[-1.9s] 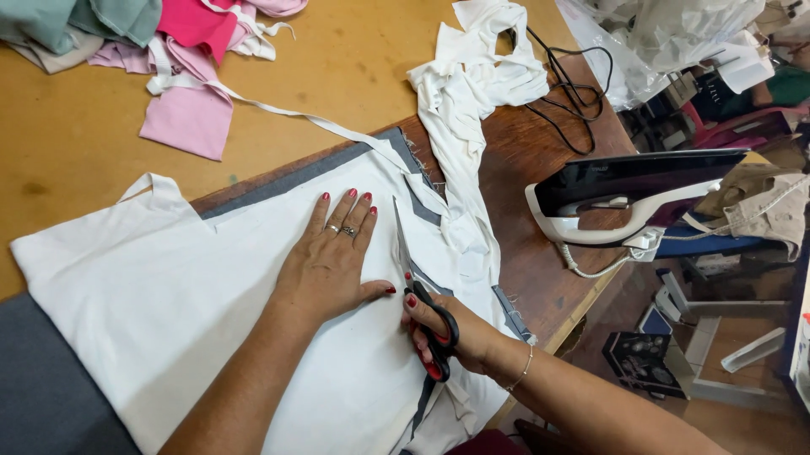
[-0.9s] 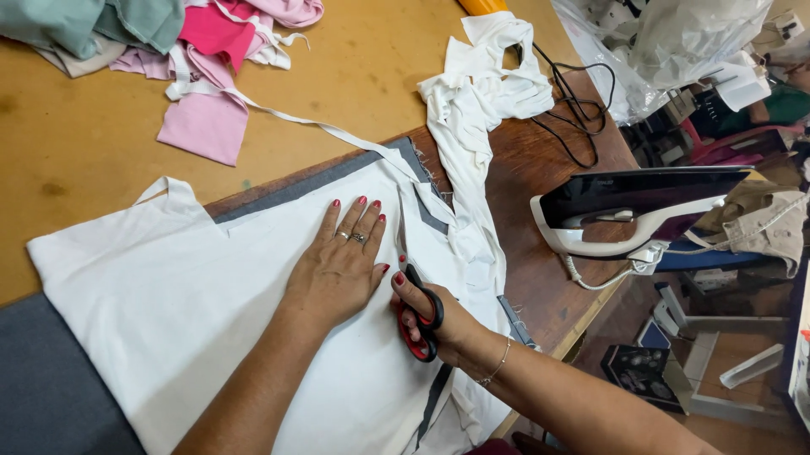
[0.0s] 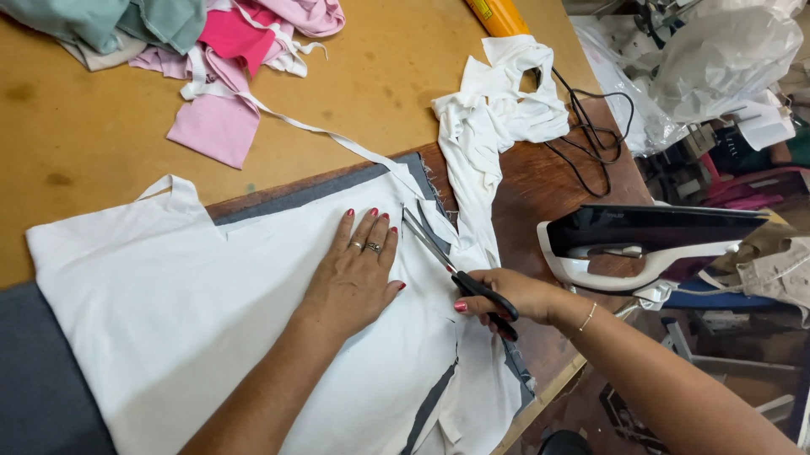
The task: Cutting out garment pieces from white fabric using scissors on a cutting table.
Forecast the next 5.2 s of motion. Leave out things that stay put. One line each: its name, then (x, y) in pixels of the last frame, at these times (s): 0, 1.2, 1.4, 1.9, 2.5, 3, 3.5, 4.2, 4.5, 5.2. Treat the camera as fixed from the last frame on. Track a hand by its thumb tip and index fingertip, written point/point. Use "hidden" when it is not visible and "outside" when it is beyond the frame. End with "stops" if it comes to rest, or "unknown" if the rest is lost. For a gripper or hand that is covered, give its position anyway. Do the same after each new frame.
black-handled scissors: (458, 274) (435, 239) (433, 237) (485, 252) (557, 359) (471, 454) outside (517, 367) (516, 349) (563, 356)
large crumpled white fabric offcut: (481, 145) (481, 145) (481, 145) (481, 145) (500, 220) (500, 229) (507, 219) (512, 162) stops
left hand: (400, 282)/(394, 234) (410, 287)/(397, 232) (410, 288)/(397, 231) (408, 288)/(395, 233) (454, 280)/(467, 282) (501, 294)/(496, 296) (565, 263)/(558, 265) (415, 430)/(414, 384) outside/(407, 431) outside
right hand: (450, 307)/(463, 306) (423, 274)/(446, 260) (424, 273)/(447, 260) (474, 293)/(493, 270) (536, 386)/(536, 357) (510, 441)/(484, 416) (534, 445)/(528, 420) (526, 403)/(530, 359) (533, 386)/(544, 349) (582, 394)/(563, 363)

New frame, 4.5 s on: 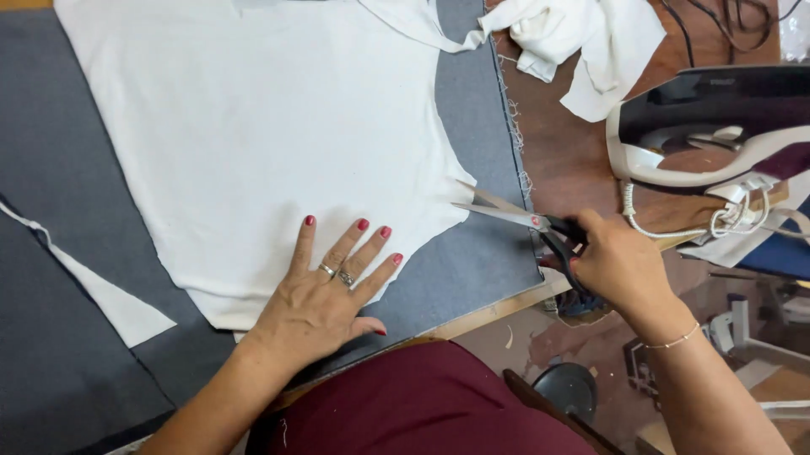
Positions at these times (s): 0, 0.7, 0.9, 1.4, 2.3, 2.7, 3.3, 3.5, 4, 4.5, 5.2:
black-handled scissors: (537, 224) (588, 240) (595, 228) (651, 286) (609, 265) (583, 239) (538, 226) (525, 225) (517, 212) (511, 205) (493, 195)
purple and white steam iron: (715, 130) (715, 130) (715, 130) (693, 129) (738, 96) stops
left hand: (387, 330)/(395, 257) (426, 289)/(423, 303) (502, 275)/(491, 280) (663, 201)/(664, 180) (769, 221)/(755, 185) (485, 276)/(481, 299) (450, 237)/(456, 234) (450, 236)/(455, 234) (450, 238)/(456, 231) (445, 242)/(451, 235) (442, 249)/(449, 242)
right hand: (543, 262)/(569, 231) (596, 280)/(586, 249) (598, 255)/(605, 220) (655, 306)/(668, 267) (616, 283)/(620, 244) (599, 278)/(588, 249) (564, 262)/(567, 247) (551, 257)/(553, 242) (541, 249)/(544, 228) (534, 240)/(539, 212) (519, 227)/(514, 201)

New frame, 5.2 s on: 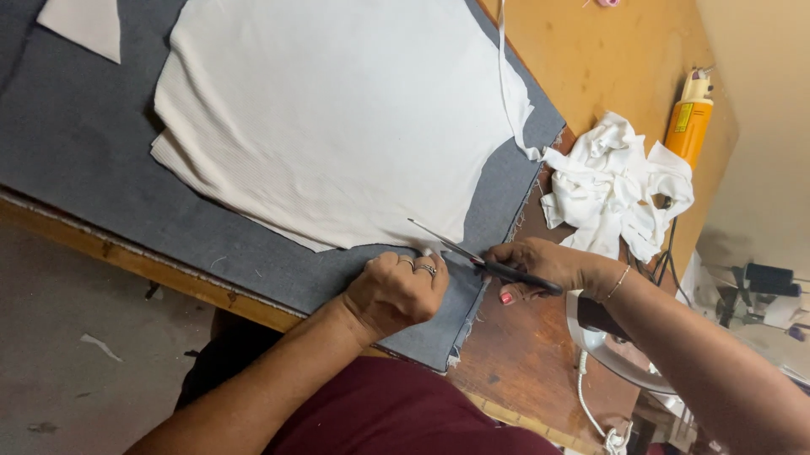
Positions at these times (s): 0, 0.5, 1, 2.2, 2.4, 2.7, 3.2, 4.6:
black-handled scissors: (483, 263) (480, 260) (483, 252) (465, 222) (464, 220) (466, 215) (457, 258) (412, 250)
left hand: (422, 263)/(432, 262) (420, 268)/(427, 266) (419, 267)/(425, 271) (421, 272)/(429, 262) (419, 273)/(427, 265) (419, 271)/(423, 271) (329, 227)/(326, 222) (294, 223)/(235, 168)
right hand: (488, 302)/(490, 284) (487, 298)/(485, 277) (489, 291)/(490, 265) (487, 249)/(477, 223) (487, 248)/(477, 221) (487, 240)/(481, 214) (472, 299)/(468, 270) (410, 297)/(424, 279)

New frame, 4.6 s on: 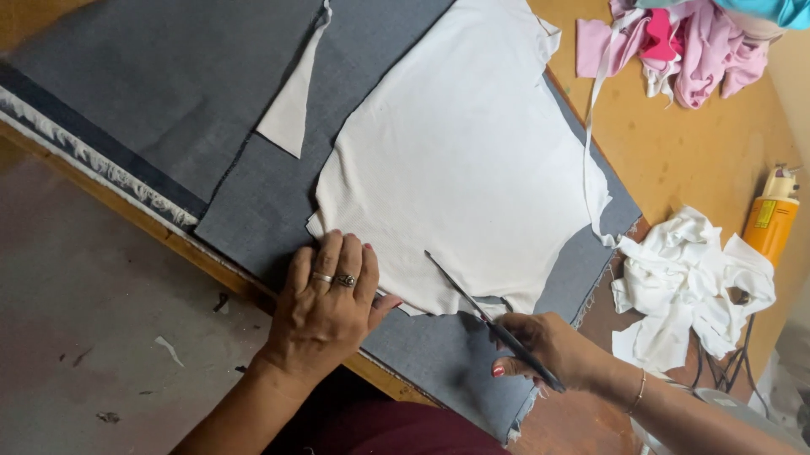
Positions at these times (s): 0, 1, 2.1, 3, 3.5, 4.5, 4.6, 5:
black-handled scissors: (491, 324) (486, 318) (489, 297) (473, 281) (449, 268) (411, 237) (406, 234) (518, 312)
small curved white fabric offcut: hidden hidden hidden hidden hidden (360, 252) (360, 252) (378, 249)
left hand: (403, 293)/(367, 246) (307, 237)/(290, 246) (404, 317)/(402, 290) (402, 315)/(400, 288) (399, 309)/(396, 289) (395, 304)/(391, 290) (394, 304)/(391, 291) (389, 272)/(390, 270)
right hand: (489, 370)/(498, 352) (486, 366)/(495, 347) (497, 349)/(501, 318) (480, 333)/(485, 305) (456, 319)/(470, 298) (419, 287)/(408, 245) (412, 286)/(408, 246) (483, 372)/(487, 333)

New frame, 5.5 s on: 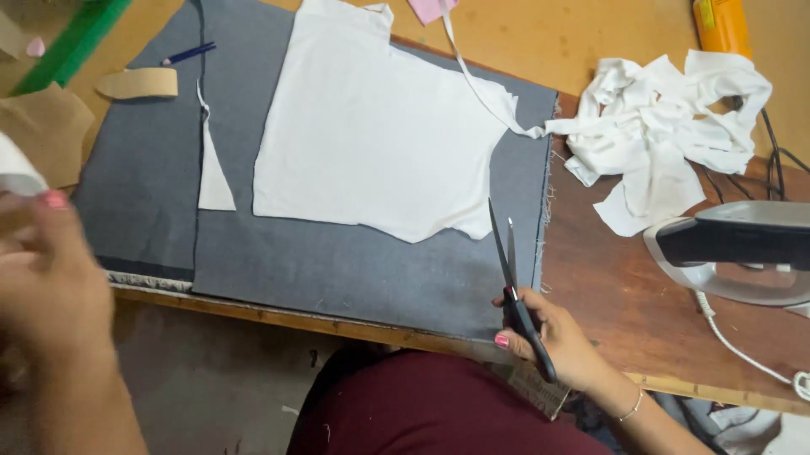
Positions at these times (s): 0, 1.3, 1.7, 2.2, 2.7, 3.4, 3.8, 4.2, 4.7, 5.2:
black-handled scissors: (513, 293) (551, 165) (563, 148) (583, 79) (596, 61) (583, 99) (557, 89) (559, 93) (562, 88) (556, 99)
long thin white fabric strip: (471, 82) (479, 46) (474, 50) (467, 49) (476, 33) stops
left hand: (94, 198)/(25, 160) (389, 191)/(409, 146) (455, 163)/(472, 121) (473, 149)/(474, 100) (494, 175)/(497, 112) (501, 175)/(503, 124) stops
right hand: (495, 339)/(496, 312) (530, 180)/(548, 189) (536, 160)/(570, 169) (562, 101)/(603, 101) (637, 79)/(625, 72) (606, 116)/(598, 90) (582, 101)/(572, 80) (588, 92)/(573, 77) (598, 74)/(583, 67) (585, 97)/(573, 82)

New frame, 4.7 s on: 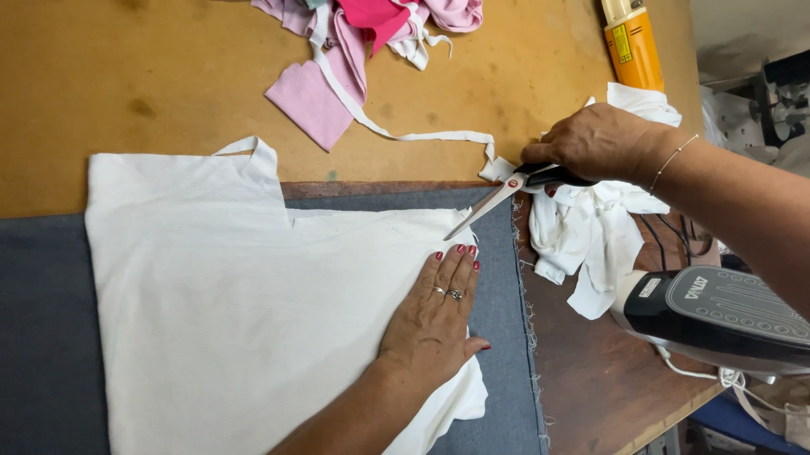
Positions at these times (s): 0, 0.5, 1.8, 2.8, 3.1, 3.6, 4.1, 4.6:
black-handled scissors: (516, 182) (511, 194) (520, 199) (507, 212) (507, 222) (507, 242) (484, 277) (477, 288)
left hand: (491, 341)/(478, 265) (489, 340)/(477, 264) (489, 339)/(477, 265) (438, 350)/(429, 271) (438, 350)/(428, 271) (438, 351)/(419, 265) (440, 352)/(394, 257) (441, 352)/(397, 257)
right hand: (556, 167)/(538, 160) (545, 193)/(528, 175) (551, 210)/(536, 186) (542, 220)/(514, 196) (535, 248)/(525, 212) (531, 276)/(522, 238) (496, 325)/(510, 295) (482, 340)/(499, 315)

